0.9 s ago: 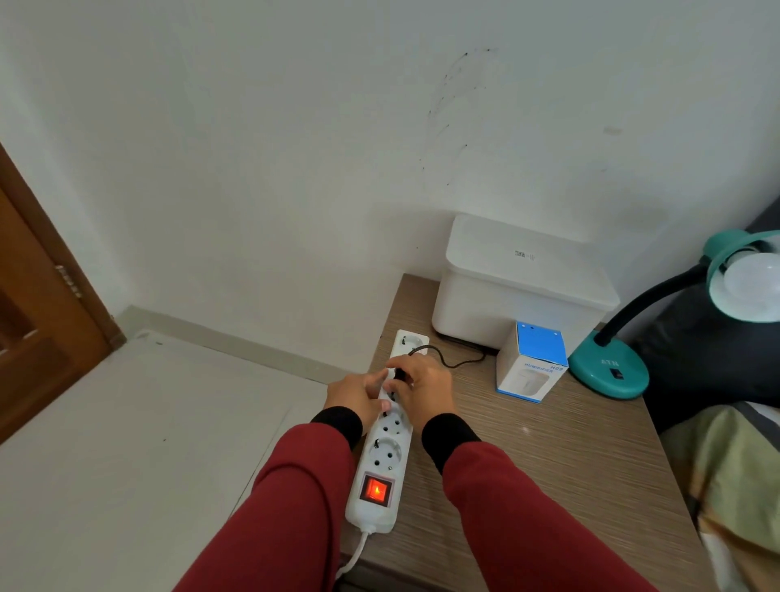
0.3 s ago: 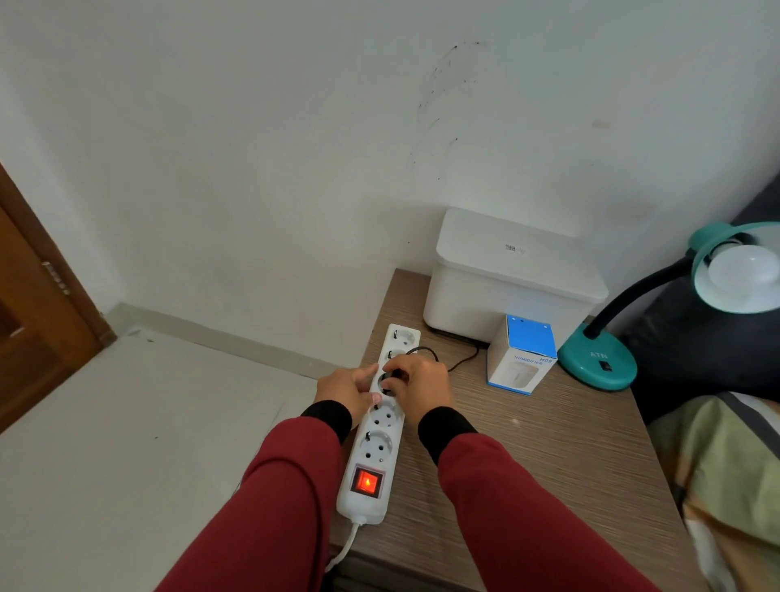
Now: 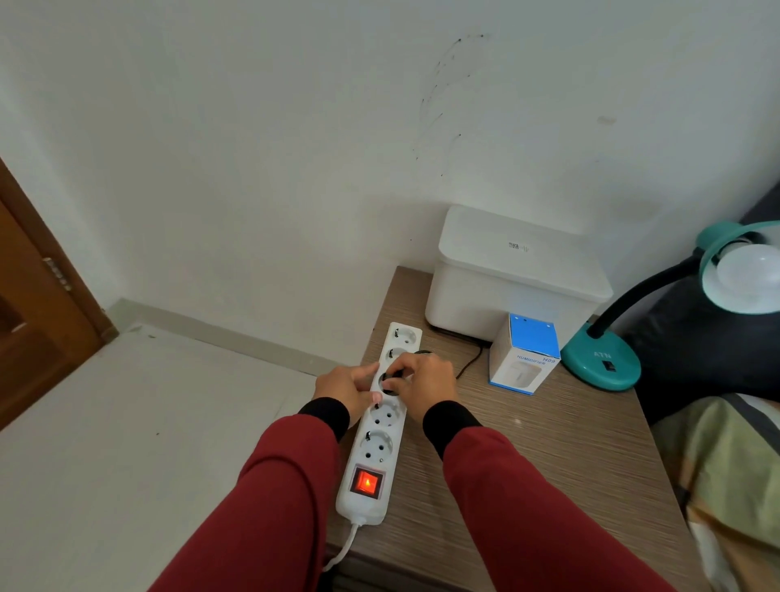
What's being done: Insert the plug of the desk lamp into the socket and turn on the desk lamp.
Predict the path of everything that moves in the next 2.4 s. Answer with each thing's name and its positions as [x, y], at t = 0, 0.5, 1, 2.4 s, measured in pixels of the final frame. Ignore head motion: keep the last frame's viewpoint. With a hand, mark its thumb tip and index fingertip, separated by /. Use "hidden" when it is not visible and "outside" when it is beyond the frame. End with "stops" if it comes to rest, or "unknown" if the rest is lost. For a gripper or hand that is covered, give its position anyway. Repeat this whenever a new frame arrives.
left hand: [380, 394]/[380, 361] [379, 391]/[380, 362] [385, 365]/[372, 352] [594, 376]/[593, 354]
right hand: [383, 380]/[386, 375] [395, 387]/[385, 355] [478, 386]/[488, 377] [608, 385]/[611, 369]

